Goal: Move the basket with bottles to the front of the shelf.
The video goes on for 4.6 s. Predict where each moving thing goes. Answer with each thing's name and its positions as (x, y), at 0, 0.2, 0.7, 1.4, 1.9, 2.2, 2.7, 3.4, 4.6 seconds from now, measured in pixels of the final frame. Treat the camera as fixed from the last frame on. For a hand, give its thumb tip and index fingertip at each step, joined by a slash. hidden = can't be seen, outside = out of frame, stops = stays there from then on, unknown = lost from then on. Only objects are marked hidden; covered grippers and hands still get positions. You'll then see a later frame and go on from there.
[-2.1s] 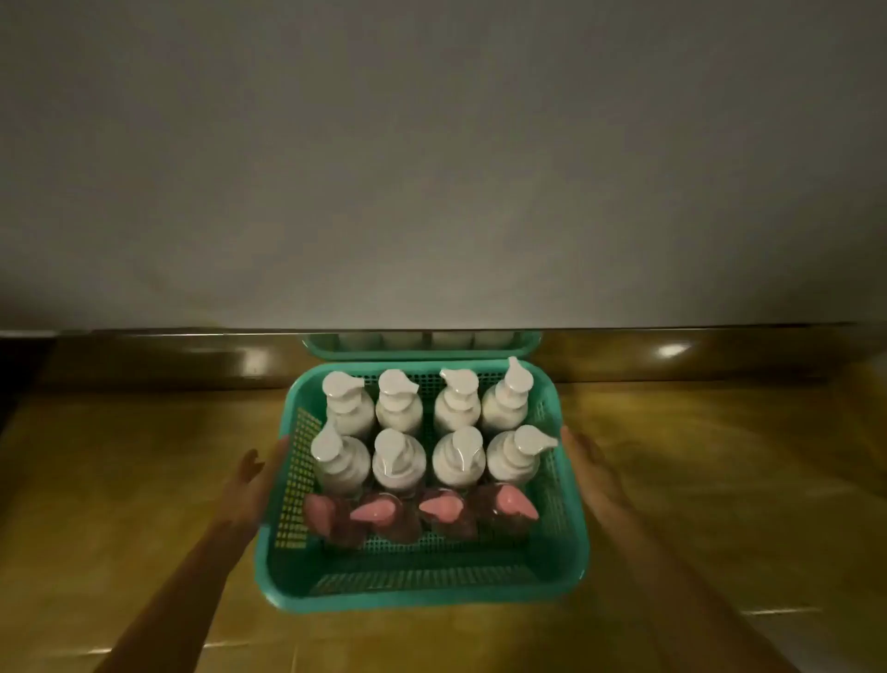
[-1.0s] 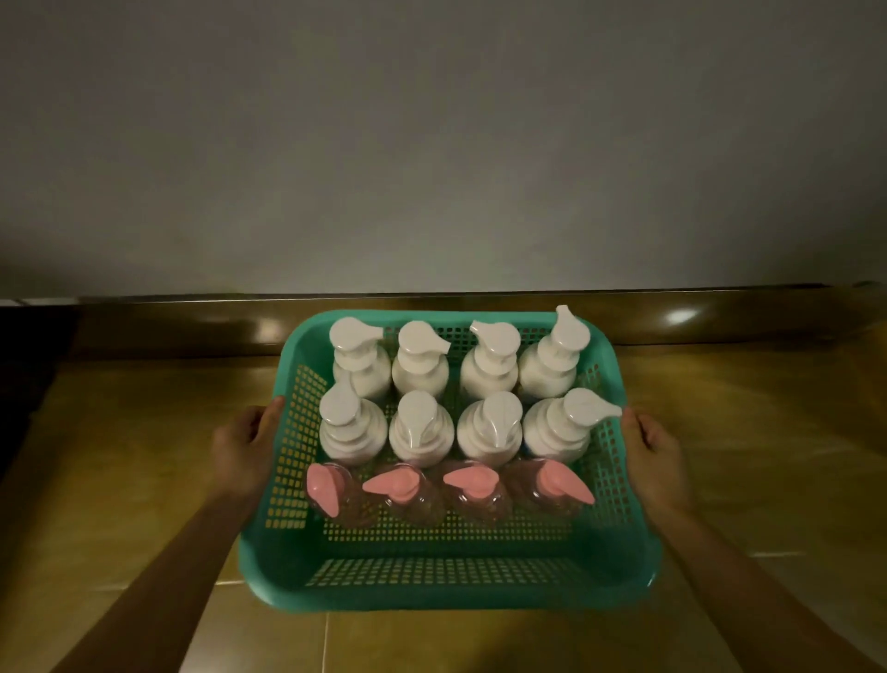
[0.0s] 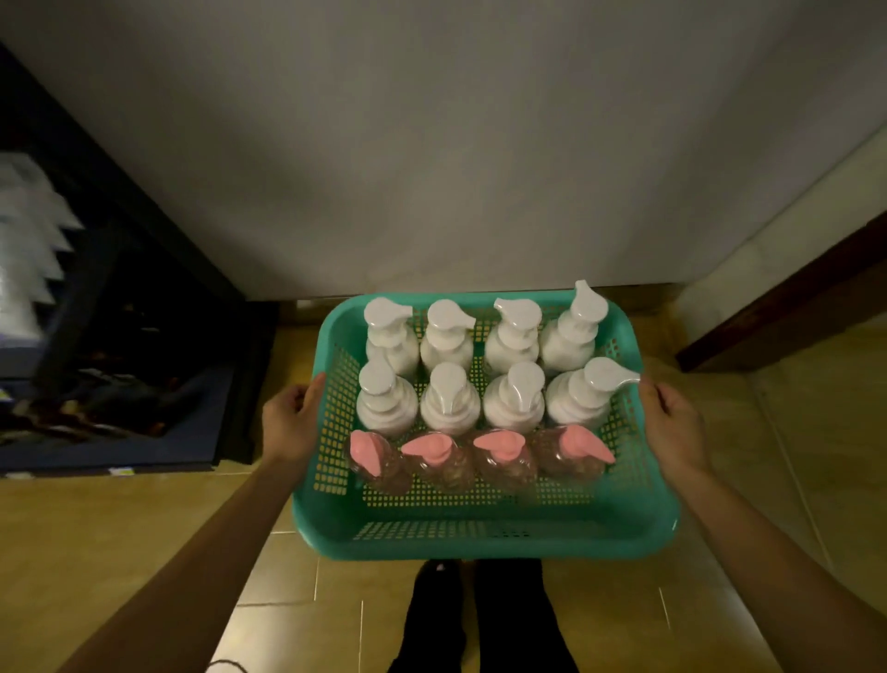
green plastic basket: (484, 427) (491, 507) outside outside hidden hidden hidden outside outside
tall white pump bottle: (392, 340) (383, 393) (461, 590) outside hidden hidden outside outside outside
tall white pump bottle: (446, 337) (448, 388) (545, 600) outside hidden hidden hidden outside outside
tall white pump bottle: (513, 337) (525, 388) (648, 621) outside hidden hidden hidden outside outside
tall white pump bottle: (571, 333) (595, 387) (759, 661) outside hidden hidden hidden outside outside
white pump bottle with blue label: (385, 398) (375, 463) (425, 668) outside outside outside outside outside outside
white pump bottle with blue label: (449, 400) (449, 465) outside outside hidden hidden outside outside outside
white pump bottle with blue label: (514, 398) (525, 464) outside outside hidden hidden hidden outside outside
white pump bottle with blue label: (583, 393) (612, 467) outside hidden hidden hidden hidden outside outside
clear pink pump bottle: (378, 461) (364, 543) outside outside outside outside outside outside outside
clear pink pump bottle: (441, 459) (436, 541) outside outside hidden hidden outside outside outside
left hand: (320, 372)/(329, 399) (301, 432)/(311, 463) (343, 598)/(348, 630) outside outside outside outside outside outside
right hand: (644, 377)/(631, 394) (679, 440)/(663, 461) outside unknown

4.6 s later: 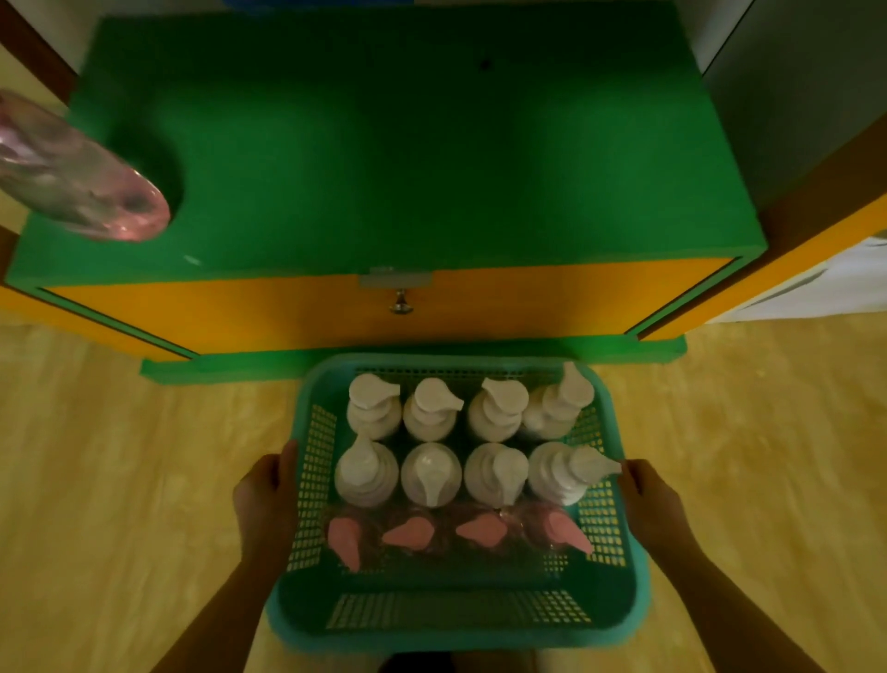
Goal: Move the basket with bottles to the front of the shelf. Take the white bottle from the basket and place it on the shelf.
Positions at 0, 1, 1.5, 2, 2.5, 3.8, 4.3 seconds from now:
tall white pump bottle: (374, 407) (370, 415) (371, 414) (344, 413) (164, 454) hidden hidden
tall white pump bottle: (431, 409) (423, 414) (423, 408) (440, 392) (483, 298) hidden hidden
left hand: (290, 443)/(301, 474) (379, 420)/(369, 378) (376, 417)/(359, 386) (365, 413)/(339, 373) unknown
right hand: (617, 463)/(615, 471) (419, 423)/(407, 374) (417, 410)/(405, 381) (435, 393)/(424, 349) unknown

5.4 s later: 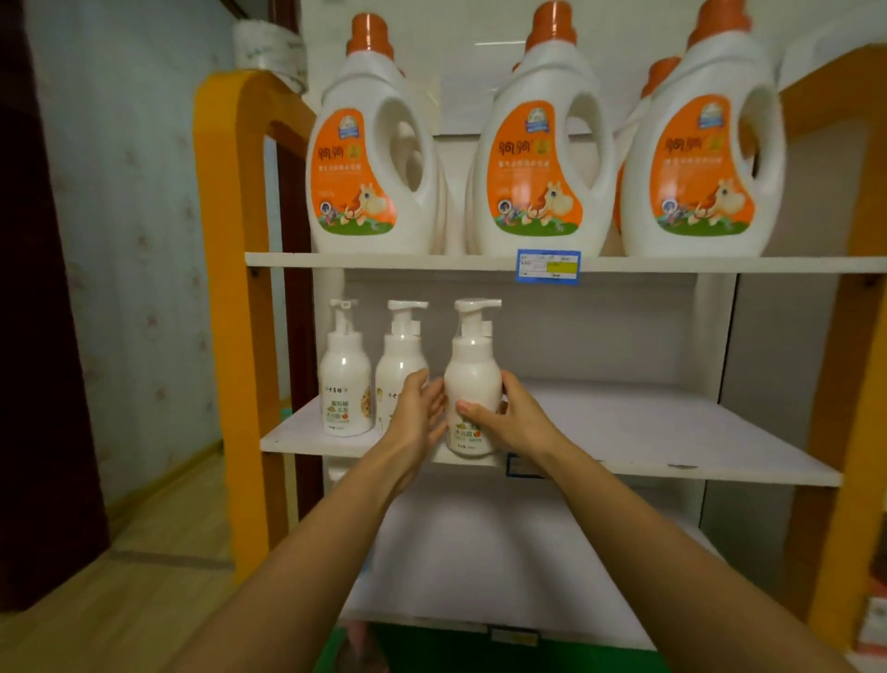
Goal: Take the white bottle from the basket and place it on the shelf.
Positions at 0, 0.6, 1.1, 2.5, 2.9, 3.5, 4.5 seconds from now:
tall white pump bottle: outside outside outside outside outside (473, 519) (485, 435)
tall white pump bottle: outside outside outside outside outside (585, 414) (547, 389)
left hand: (429, 372)/(453, 377) (461, 408)/(467, 398) outside outside outside/(539, 639) (502, 422)/(477, 383) (514, 350)/(496, 323)
right hand: (455, 404)/(477, 371) (474, 426)/(514, 377) outside outside outside/(638, 615) (573, 322)/(604, 307) (543, 333)/(552, 300)

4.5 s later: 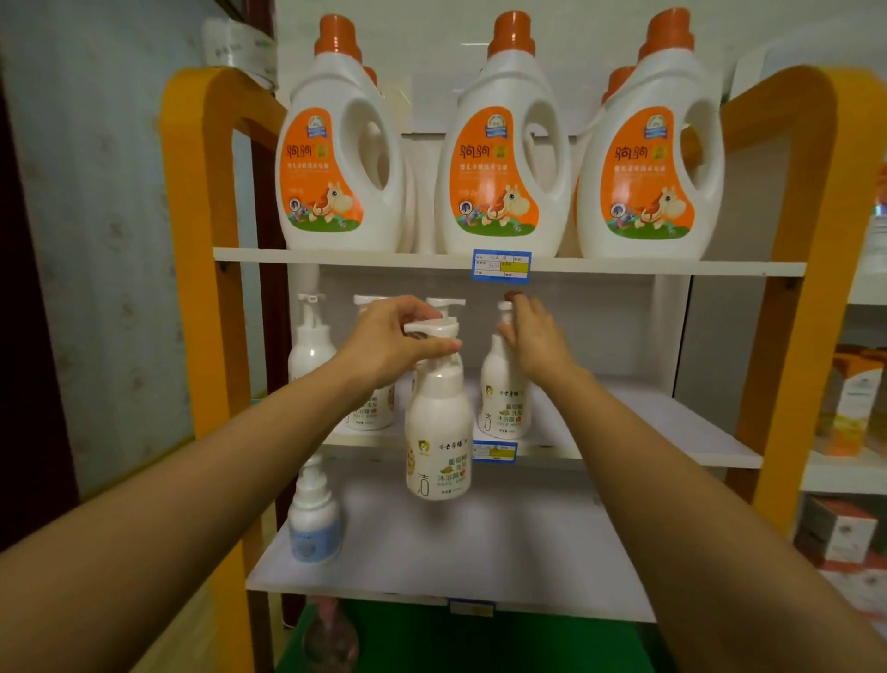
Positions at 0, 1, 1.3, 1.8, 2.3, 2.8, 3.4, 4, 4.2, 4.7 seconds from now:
tall white pump bottle: (438, 420) (596, 385) (585, 376) stops
white pump bottle with blue label: outside outside outside outside outside outside outside outside outside (298, 671)
white pump bottle with blue label: outside outside outside outside outside outside outside outside outside (408, 602)
left hand: (461, 343)/(448, 318) (562, 368)/(580, 390) (550, 357)/(591, 383) (577, 379)/(580, 386) (453, 654)/(454, 629) outside outside outside outside/(371, 626) (341, 573)/(306, 522)
right hand: (499, 327)/(509, 296) (585, 413)/(608, 381) (571, 398)/(592, 374) (583, 398)/(608, 369) (515, 656)/(516, 626) outside outside outside (467, 660)/(486, 627) (414, 496)/(450, 484)

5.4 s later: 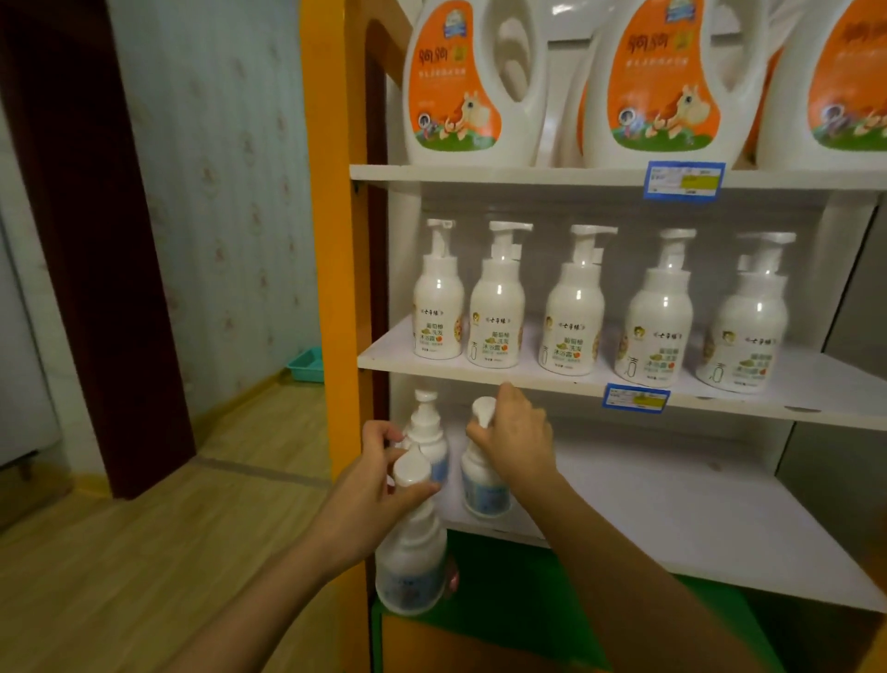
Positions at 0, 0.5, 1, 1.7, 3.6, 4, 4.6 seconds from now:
white pump bottle with blue label: (412, 541) (426, 535) (507, 537) (566, 468) stops
white pump bottle with blue label: (485, 465) (480, 464) (462, 452) stops
left hand: (440, 476)/(412, 437) (446, 479)/(418, 442) (528, 466)/(494, 425) (524, 455)/(537, 469) outside outside outside/(622, 614)
right hand: (475, 415)/(501, 401) (478, 407)/(503, 398) (516, 582)/(516, 520) (555, 508)/(576, 462) outside outside (759, 641)/(768, 612)

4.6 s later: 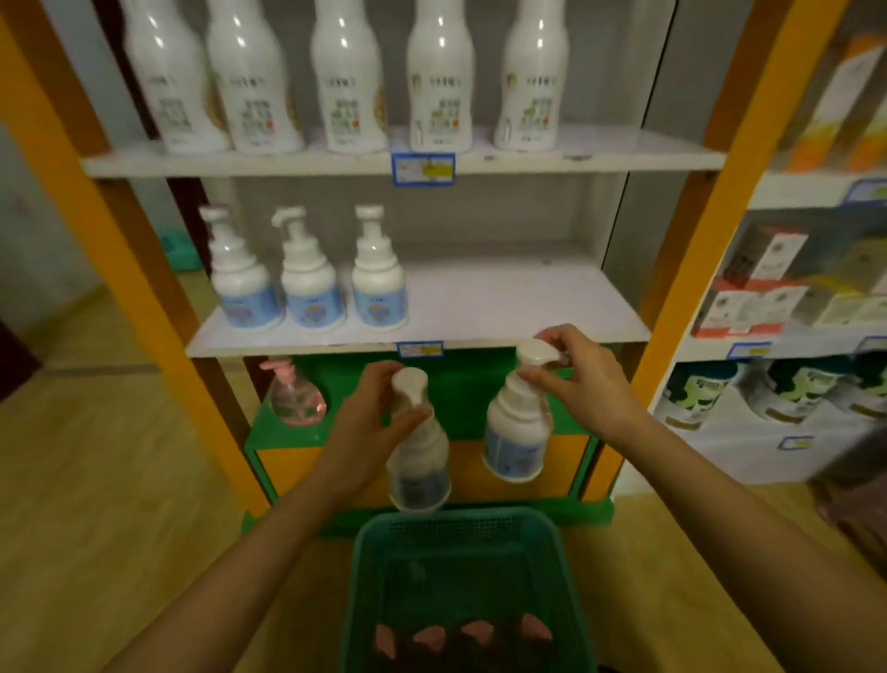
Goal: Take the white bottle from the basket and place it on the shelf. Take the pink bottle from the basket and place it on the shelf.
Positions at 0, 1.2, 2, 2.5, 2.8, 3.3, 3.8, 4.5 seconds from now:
white pump bottle with blue label: (417, 447) (366, 315) (531, 304) (522, 279) (520, 275) (522, 298) stops
white pump bottle with blue label: (518, 418) (461, 293) (454, 291) stops
clear pink pump bottle: (387, 642) (387, 642) (387, 642) (387, 642) (387, 642) (387, 642) (390, 653) (379, 624)
clear pink pump bottle: (431, 640) (431, 640) (431, 640) (431, 640) (431, 640) (431, 640) (431, 640) (420, 589)
left hand: (436, 413)/(411, 372) (370, 255)/(356, 210) (509, 289)/(515, 296) (506, 279)/(516, 276) (510, 288)/(508, 286) (436, 454)/(434, 425) (409, 656)/(406, 635) (381, 597)/(382, 591)
right hand: (520, 365)/(532, 344) (445, 232)/(465, 206) (517, 331)/(538, 286) (518, 304)/(529, 267) (512, 306)/(530, 268) (472, 442)/(484, 418) (436, 645)/(438, 614) (427, 566)/(427, 553)

